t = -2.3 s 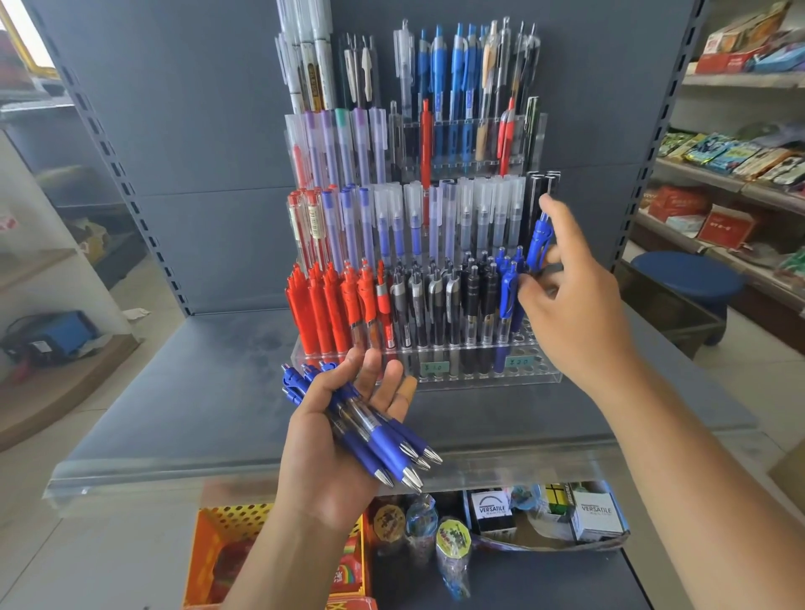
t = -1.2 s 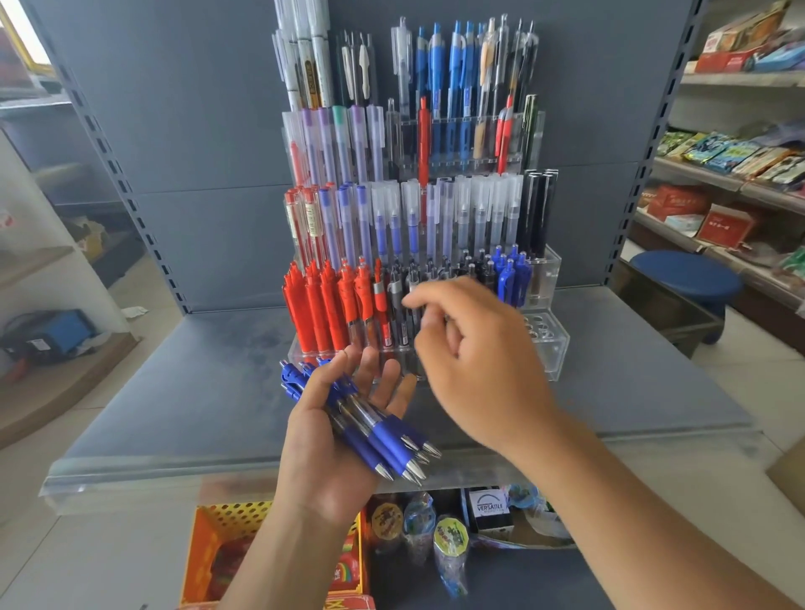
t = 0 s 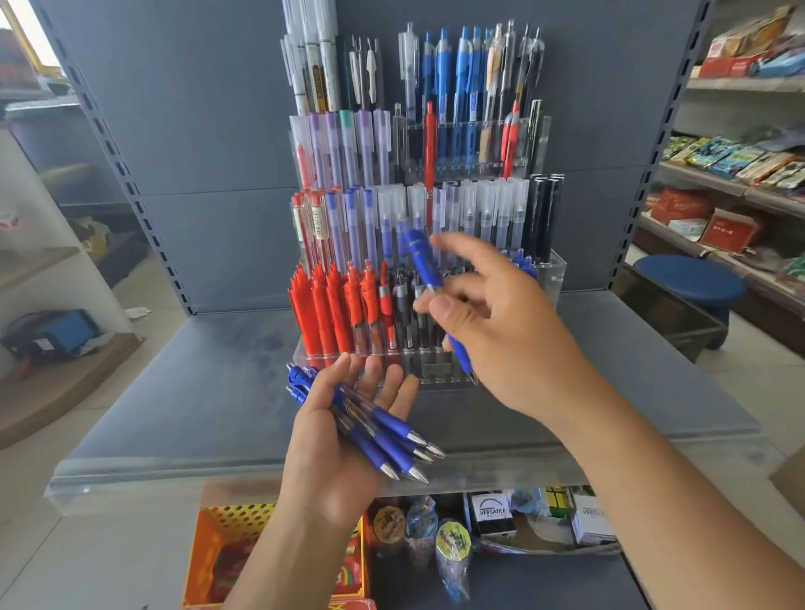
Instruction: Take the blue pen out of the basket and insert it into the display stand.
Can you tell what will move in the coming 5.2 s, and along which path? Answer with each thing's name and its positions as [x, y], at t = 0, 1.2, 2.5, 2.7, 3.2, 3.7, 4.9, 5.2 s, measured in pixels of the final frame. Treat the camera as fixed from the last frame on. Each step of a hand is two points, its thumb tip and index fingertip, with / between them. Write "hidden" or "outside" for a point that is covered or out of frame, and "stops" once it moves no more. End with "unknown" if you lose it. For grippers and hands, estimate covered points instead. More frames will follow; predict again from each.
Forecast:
blue click pen: [441, 306] [541, 279] [538, 280] [533, 297] [530, 312] stops
blue click pen: hidden hidden hidden hidden hidden hidden [385, 359] [416, 347]
left hand: [357, 355]/[370, 357] [361, 355]/[373, 356] [360, 353]/[372, 359] [358, 354]/[371, 360] [361, 356]/[371, 359] [357, 355]/[386, 350] [367, 362]/[381, 360] [378, 376]/[372, 347]
right hand: [432, 292]/[428, 233] [529, 284]/[547, 194] [522, 301]/[552, 200] [518, 308]/[533, 217] [531, 297]/[533, 232] [364, 367]/[354, 363] [386, 354]/[383, 345] [407, 343]/[392, 232]

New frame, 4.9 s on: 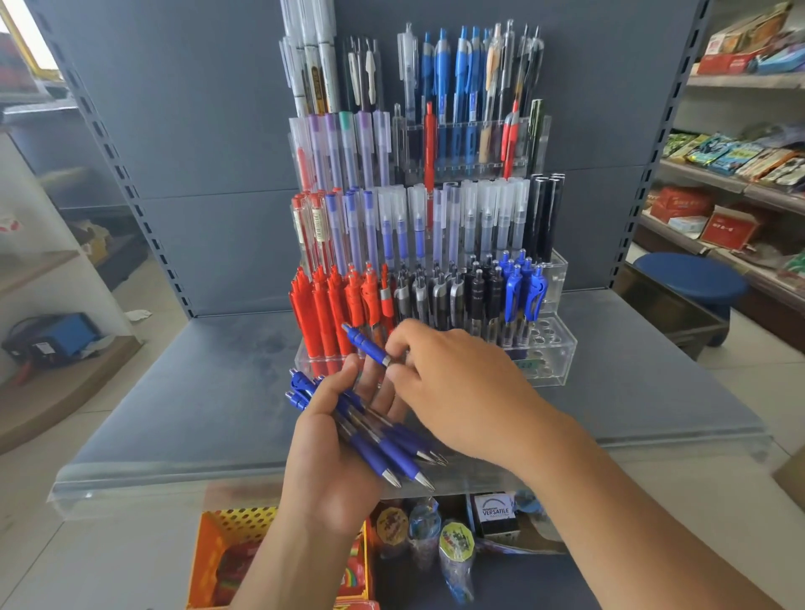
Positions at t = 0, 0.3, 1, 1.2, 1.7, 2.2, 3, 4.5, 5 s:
bunch of blue pens: [362, 430] [369, 436] [368, 435] [367, 435] [369, 435] [368, 435] [368, 434] [346, 415] [370, 424]
blue click pen: [387, 361] [418, 349] [592, 216] [605, 216] [575, 245] [551, 260] hidden hidden hidden
blue click pen: hidden hidden hidden hidden hidden hidden hidden [358, 371] [402, 306]
left hand: [369, 364]/[384, 362] [380, 378]/[374, 349] [373, 371]/[367, 353] [368, 366]/[368, 357] [370, 366]/[370, 363] [371, 365]/[369, 361] [372, 367]/[374, 355] [351, 358]/[382, 345] [352, 360]/[375, 362]
right hand: [389, 356]/[385, 346] [409, 344]/[393, 234] [565, 224]/[644, 109] [584, 221]/[677, 105] [556, 253]/[609, 162] [537, 274]/[551, 193] [571, 258]/[552, 197] [368, 400]/[388, 396] [421, 322]/[394, 282]

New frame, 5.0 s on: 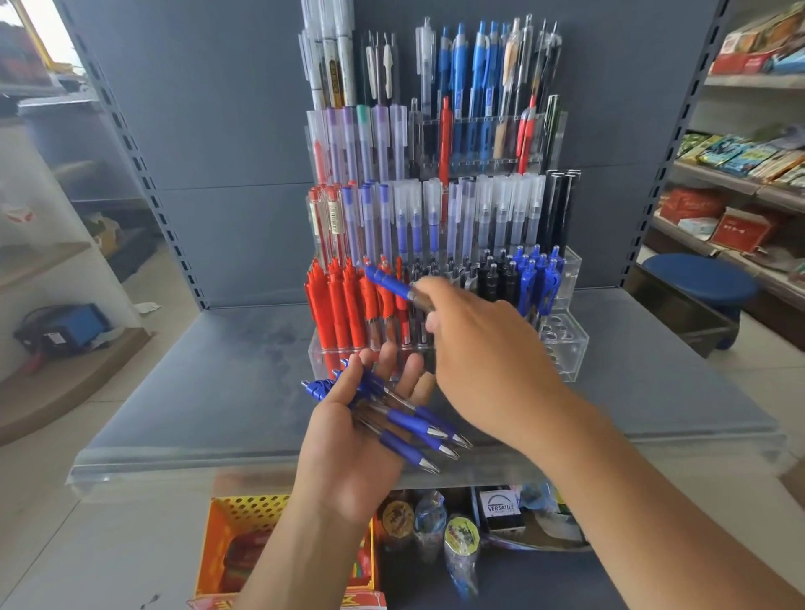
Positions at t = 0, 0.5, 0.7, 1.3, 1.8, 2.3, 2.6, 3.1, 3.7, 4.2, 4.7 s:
blue click pen: [418, 299] [557, 242] [590, 233] [583, 257] [571, 262] [554, 274] [553, 280] hidden hidden hidden hidden
blue click pen: hidden hidden hidden hidden hidden hidden hidden hidden hidden [386, 370] [457, 304]
left hand: [366, 352]/[390, 354] [367, 354]/[388, 355] [369, 354]/[388, 354] [368, 352]/[388, 353] [369, 352]/[387, 353] [370, 351]/[387, 353] [368, 352]/[386, 354] [367, 348]/[384, 352] [358, 351]/[395, 339] [356, 353]/[385, 344] [360, 355]/[383, 350]
right hand: [436, 315]/[409, 275] [530, 257]/[583, 124] [560, 248]/[622, 119] [566, 268]/[610, 172] [558, 276]/[585, 188] [552, 290]/[561, 214] [553, 297]/[546, 238] [558, 292]/[552, 215] [375, 372]/[363, 338] [374, 355]/[372, 363] [454, 258]/[440, 239]

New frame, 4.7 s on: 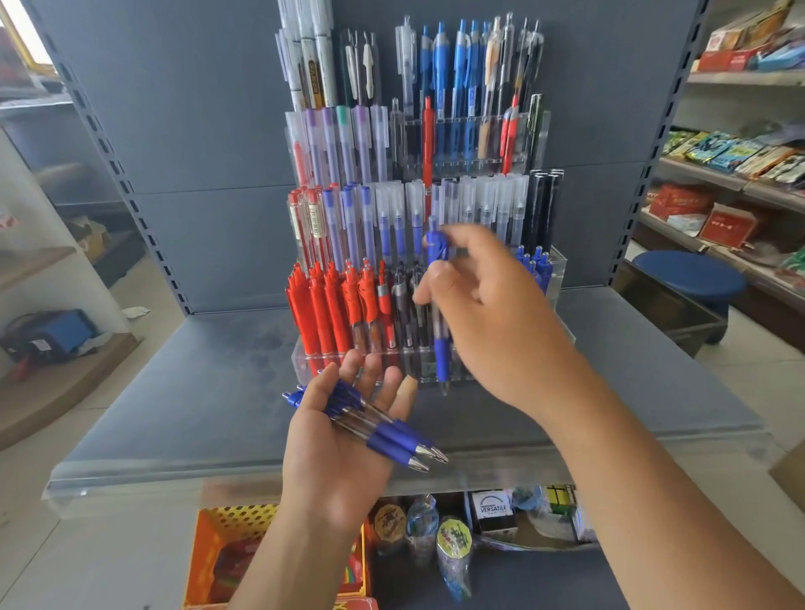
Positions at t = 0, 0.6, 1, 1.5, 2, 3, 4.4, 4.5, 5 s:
bunch of blue pens: [365, 424] [365, 425] [365, 424] [367, 423] [367, 423] [349, 414] [366, 426] stops
blue click pen: [439, 308] [571, 242] [569, 262] [549, 290] hidden hidden hidden hidden hidden
blue click pen: hidden hidden hidden hidden hidden hidden [591, 231] [596, 233] [574, 258]
right hand: [435, 261]/[421, 242] [576, 217]/[590, 132] [574, 239]/[585, 168] [556, 269]/[538, 229] [558, 276]/[551, 231] [358, 401]/[341, 356] [591, 214]/[619, 121] [595, 215]/[625, 128] [572, 248]/[593, 183]

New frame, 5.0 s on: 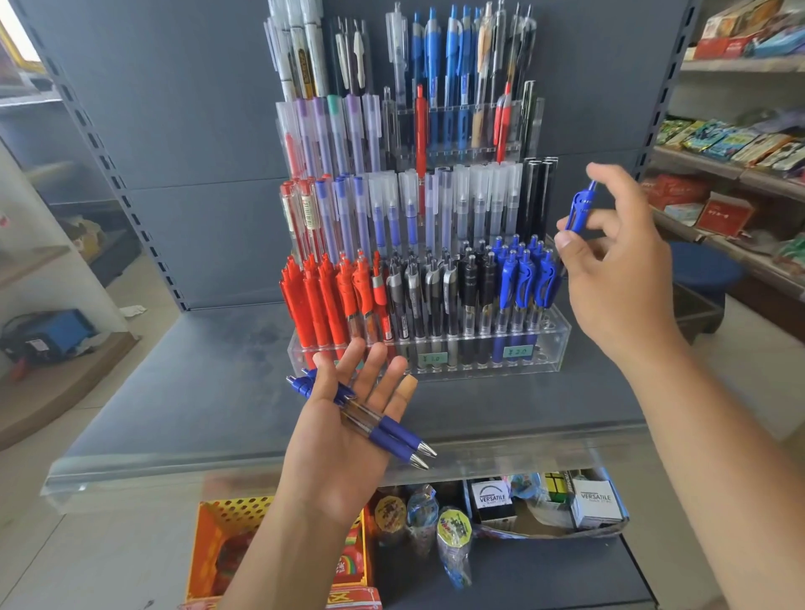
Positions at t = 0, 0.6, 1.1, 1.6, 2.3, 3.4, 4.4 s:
bunch of blue pens: [362, 416] [363, 416] [363, 416] [363, 414] [333, 389] hidden hidden
blue click pen: hidden hidden hidden hidden hidden [442, 301] [625, 237]
right hand: [566, 235]/[586, 170] [557, 244]/[567, 188] [567, 265]/[542, 227] [549, 251]/[541, 195] [340, 383]/[337, 374] [430, 281]/[427, 188] [627, 239]/[665, 157]

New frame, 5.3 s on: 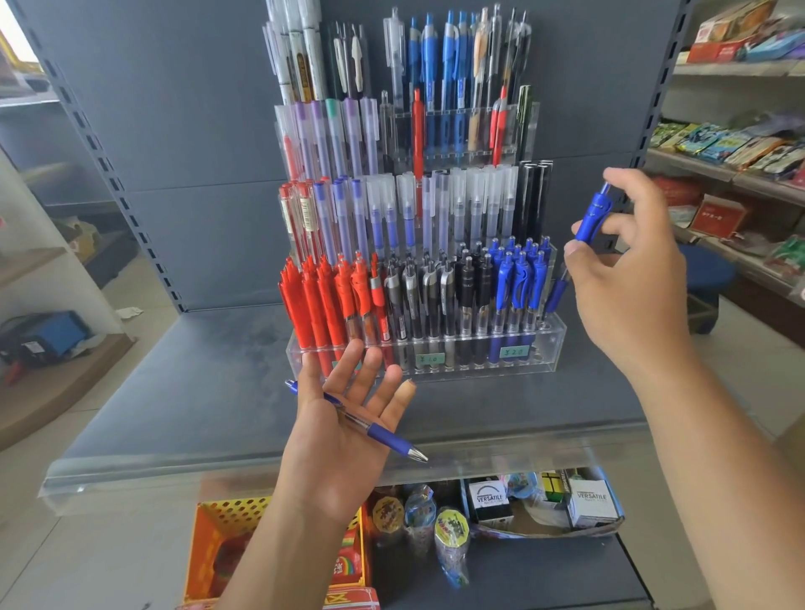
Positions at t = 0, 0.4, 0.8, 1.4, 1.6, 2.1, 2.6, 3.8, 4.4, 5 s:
blue click pen: [577, 252] [565, 248] [564, 249] [551, 265] [550, 265] [549, 273] [547, 284] [547, 284] hidden hidden
blue click pen: [357, 421] [357, 422] [357, 421] [358, 421] [358, 421] [357, 421] [347, 411] [391, 349] [540, 229] [587, 240]
right hand: [580, 244]/[603, 176] [563, 245]/[584, 177] [565, 247]/[582, 175] [556, 270]/[548, 234] [556, 268]/[547, 238] [514, 260]/[500, 221] [348, 378]/[336, 374] [405, 356]/[359, 299] [541, 237]/[540, 142] [585, 254]/[619, 138]

